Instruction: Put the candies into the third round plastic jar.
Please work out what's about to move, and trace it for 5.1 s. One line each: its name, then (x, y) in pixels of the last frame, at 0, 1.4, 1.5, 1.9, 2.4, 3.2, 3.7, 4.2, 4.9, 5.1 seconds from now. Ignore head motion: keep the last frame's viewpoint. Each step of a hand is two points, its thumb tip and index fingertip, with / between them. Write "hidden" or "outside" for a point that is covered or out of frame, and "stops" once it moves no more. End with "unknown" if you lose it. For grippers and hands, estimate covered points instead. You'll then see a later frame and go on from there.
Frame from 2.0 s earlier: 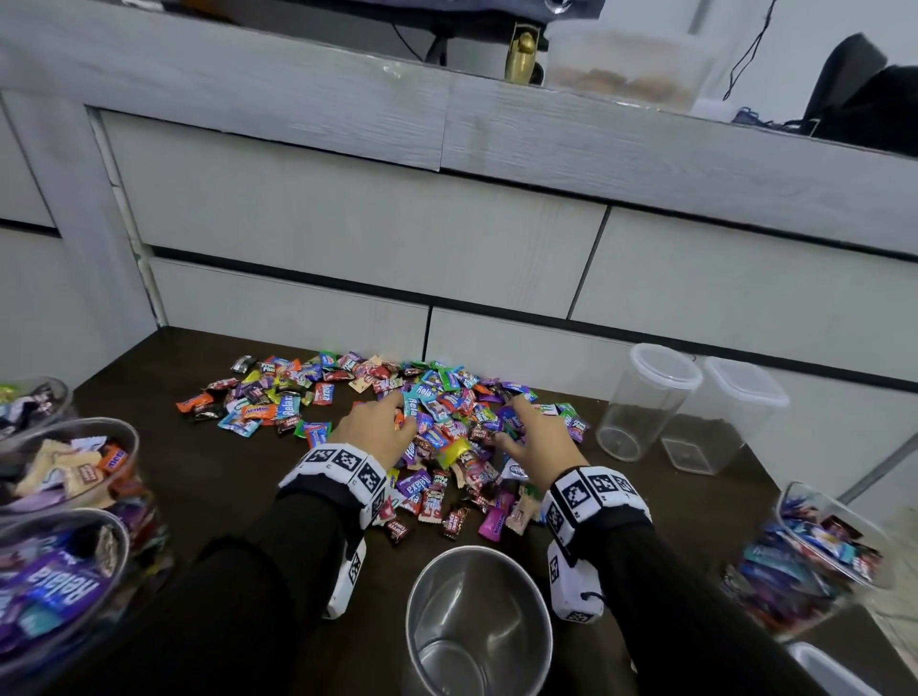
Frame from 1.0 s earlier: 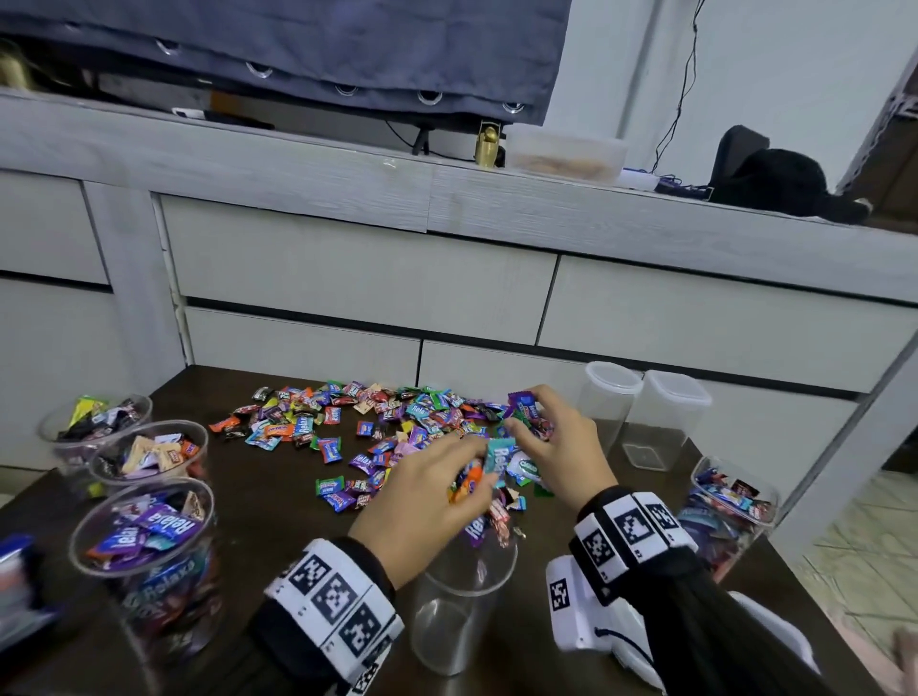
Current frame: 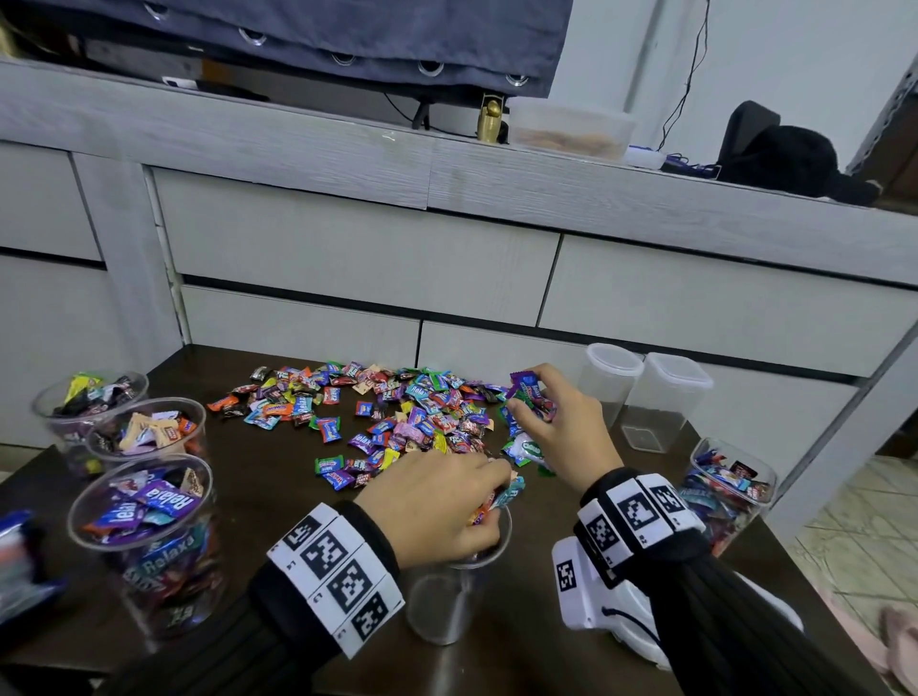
handful of purple and green candies: (529, 393) (522, 390) (521, 387) (475, 409) (454, 484) hidden hidden hidden hidden hidden
left hand: (499, 508)/(499, 483) (484, 509)/(512, 489) (495, 515)/(513, 470) (501, 560)/(443, 416) (496, 559)/(453, 430) (422, 466)/(439, 420) (419, 493)/(367, 418) (424, 482)/(422, 410) (435, 474)/(421, 421) (429, 469)/(419, 422)
right hand: (507, 400)/(518, 384) (498, 396)/(509, 383) (498, 392)/(510, 377) (455, 412)/(466, 400) (443, 481)/(428, 466) (471, 458)/(450, 454) (456, 488)/(512, 431) (427, 467)/(449, 406) (436, 459)/(443, 420) (428, 459)/(437, 422)

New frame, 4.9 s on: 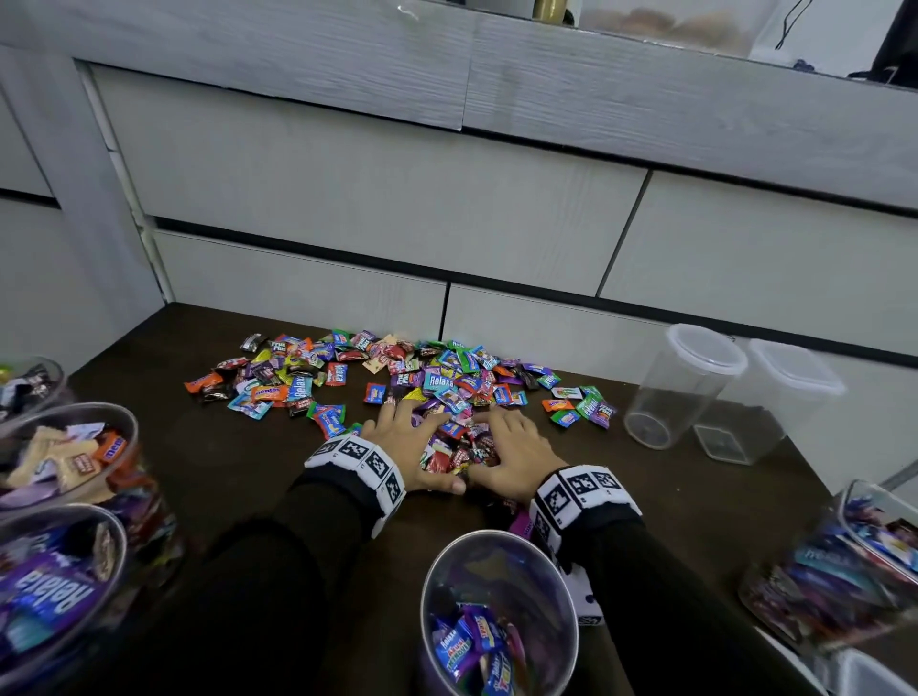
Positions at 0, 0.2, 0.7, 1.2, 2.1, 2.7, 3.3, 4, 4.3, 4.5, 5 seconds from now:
handful of mixed wrapped candies: hidden hidden (437, 435) (426, 405) (515, 560) (512, 586) hidden hidden hidden hidden hidden
handful of purple and brown candies: hidden hidden (503, 444) (560, 416) (605, 446) (605, 444) (588, 433) (601, 426) (558, 468) (528, 500) (519, 597)
left hand: (460, 483)/(445, 411) (454, 476)/(443, 412) (455, 449)/(429, 410) (447, 397)/(409, 375) (554, 588)/(496, 517) (543, 621)/(485, 548) (574, 594)/(542, 561) (585, 620)/(563, 594) outside/(466, 459) outside/(456, 447) outside/(492, 483)
right hand: (462, 467)/(472, 414) (453, 467)/(465, 415) (508, 447)/(497, 428) (542, 417)/(538, 405) (570, 439)/(568, 419) (571, 436)/(569, 419) (561, 423)/(556, 405) (571, 412)/(568, 400) (526, 446)/(525, 431) (509, 492)/(506, 472) (484, 593)/(482, 591)

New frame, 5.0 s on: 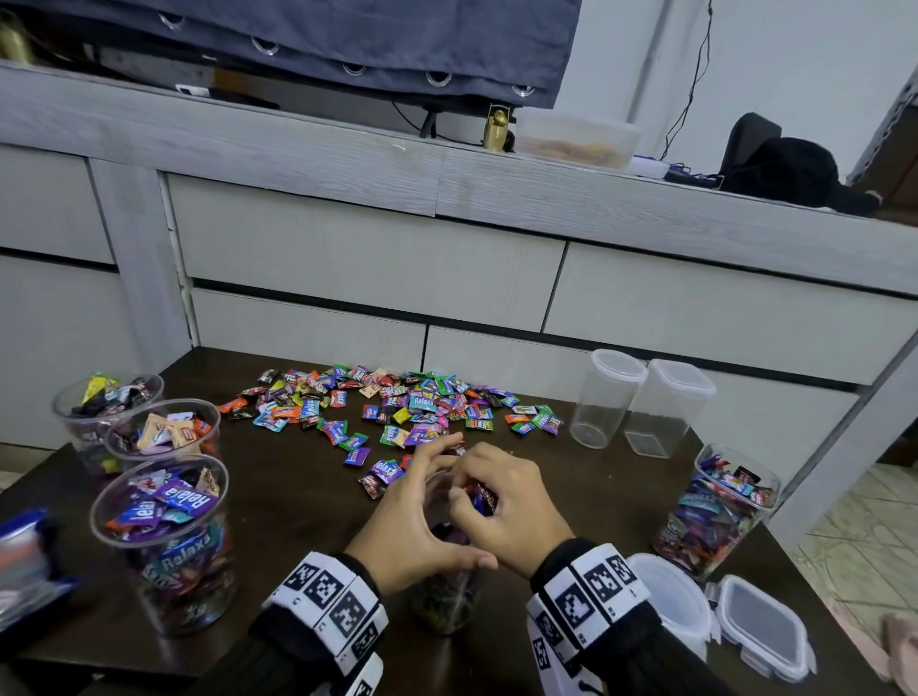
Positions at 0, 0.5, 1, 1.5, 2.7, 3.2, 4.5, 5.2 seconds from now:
handful of purple and orange candies: hidden hidden hidden hidden hidden (417, 441) (491, 450) (486, 492)
handful of pink and brown candies: hidden hidden hidden hidden hidden (484, 458) (531, 445) (523, 437)
left hand: (498, 561)/(460, 437) (489, 566)/(457, 437) (452, 531)/(451, 478) (415, 486)/(359, 424) (418, 463)/(417, 429) (416, 448)/(407, 430) (498, 456)/(496, 440) (491, 495)/(489, 484)
right hand: (455, 493)/(455, 495) (456, 496)/(441, 485) (504, 450)/(510, 433) (457, 508)/(496, 456) (438, 476)/(439, 430) (477, 465)/(473, 449) (503, 456)/(506, 438) (509, 446)/(511, 434)

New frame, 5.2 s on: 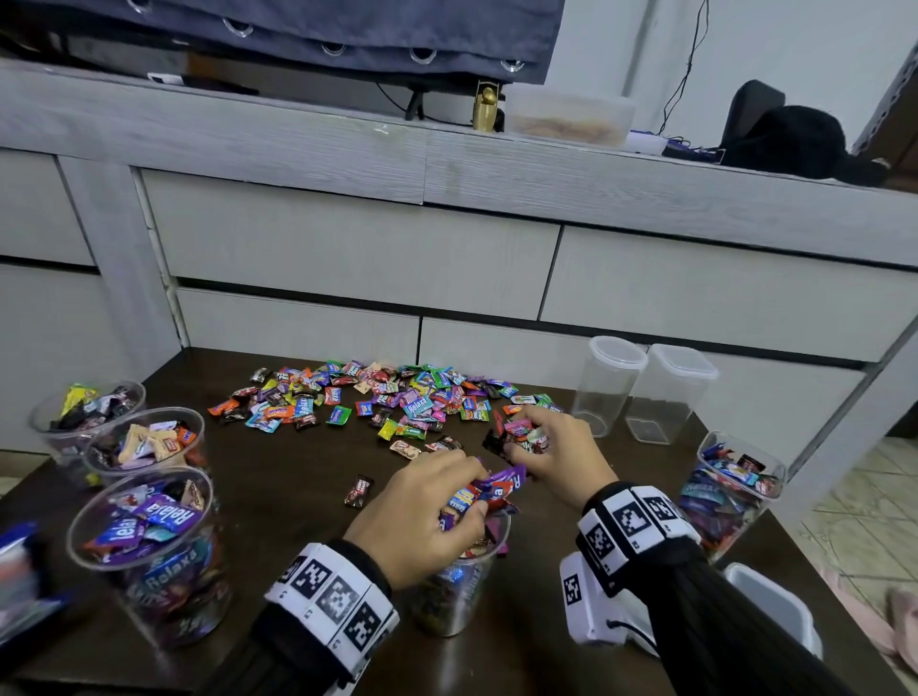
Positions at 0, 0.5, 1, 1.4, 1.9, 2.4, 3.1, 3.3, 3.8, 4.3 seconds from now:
handful of pink and brown candies: (519, 433) (518, 431) (518, 426) (516, 432) (519, 423) (521, 414) (499, 451) (476, 488) (461, 507) hidden
left hand: (485, 500)/(484, 487) (490, 508)/(482, 498) (492, 495)/(476, 513) (493, 504)/(466, 521) (490, 508)/(478, 505) (481, 513)/(455, 522) (485, 574)/(445, 417) (489, 584)/(456, 429) (476, 573)/(458, 435) (486, 577)/(447, 432)
right hand: (505, 444)/(507, 431) (505, 441)/(511, 433) (499, 436)/(507, 426) (492, 443)/(501, 434) (495, 435)/(504, 425) (497, 426)/(504, 415) (474, 472)/(480, 456) (463, 510)/(452, 494) (446, 530)/(426, 479) (451, 500)/(444, 488)

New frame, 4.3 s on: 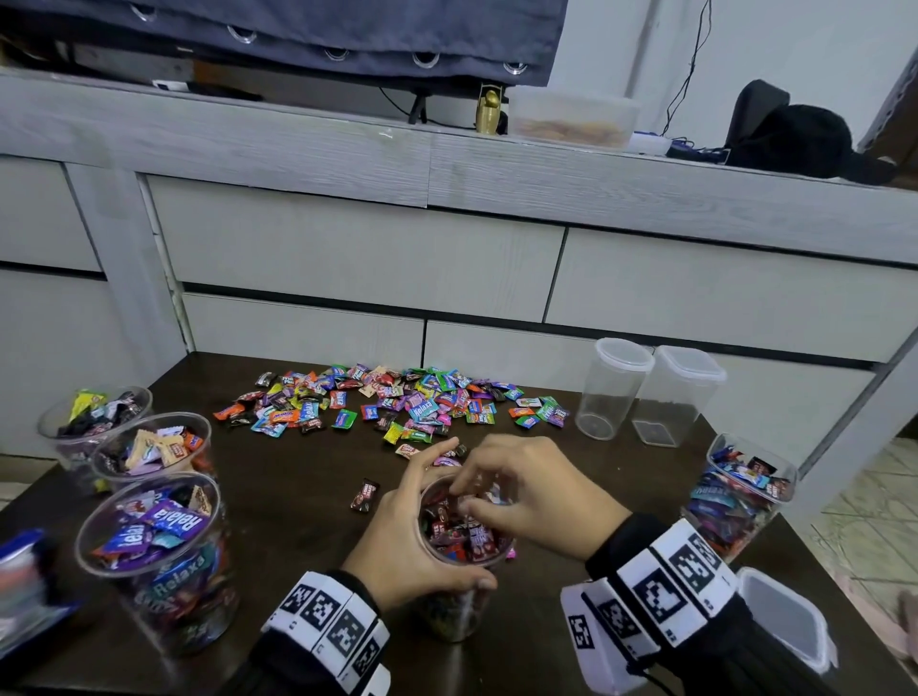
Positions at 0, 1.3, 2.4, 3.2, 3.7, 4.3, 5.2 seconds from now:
open clear round plastic jar: (460, 558) (435, 528) (438, 525) (439, 538) (435, 538) (473, 516) (646, 456)
few small wrapped candies: hidden (451, 455) (500, 481) (445, 487) (444, 488) hidden hidden
left hand: (495, 583)/(454, 436) (465, 557)/(446, 463) (468, 550)/(452, 458) (464, 550)/(444, 463) (466, 549)/(446, 459) (453, 583)/(448, 507) (460, 594)/(455, 530)
right hand: (459, 505)/(452, 493) (469, 507)/(486, 432) (492, 499)/(483, 487) (448, 486)/(418, 459) (429, 495)/(432, 472) (446, 515)/(473, 427) (642, 444)/(663, 407)

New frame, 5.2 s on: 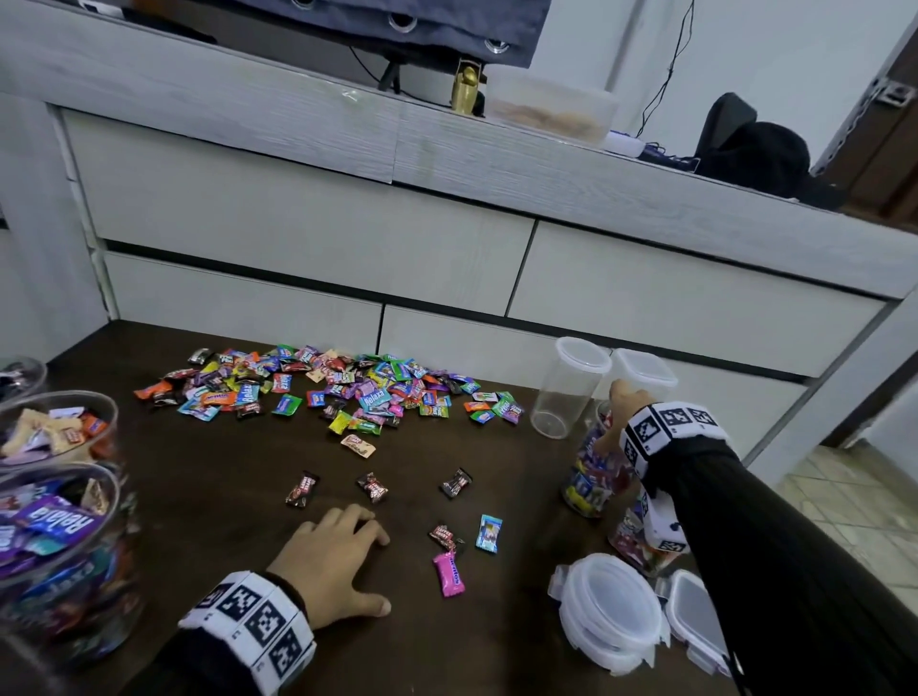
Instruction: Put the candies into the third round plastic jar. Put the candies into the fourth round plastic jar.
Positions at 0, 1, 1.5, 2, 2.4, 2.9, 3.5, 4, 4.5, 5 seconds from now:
clear round plastic jar with clip lid: (568, 387) (550, 388) (509, 369) (388, 512) (374, 549) (377, 545) (402, 572) (396, 549) (388, 535) (400, 561)
left hand: (398, 598)/(398, 529) (392, 508)/(387, 468) (396, 506)/(386, 456) (405, 547)/(397, 433) (391, 588)/(390, 478) (396, 591)/(390, 476) (417, 607)/(417, 483) (418, 580)/(396, 470) (422, 569)/(393, 462) (407, 606)/(400, 471)
right hand: (594, 446)/(616, 410) (556, 369)/(584, 347) (499, 368)/(536, 319) (391, 523)/(398, 423) (380, 438)/(402, 449) (403, 420)/(414, 450) (421, 440)/(456, 479) (420, 413)/(463, 463) (422, 425)/(432, 472) (418, 401)/(428, 452)

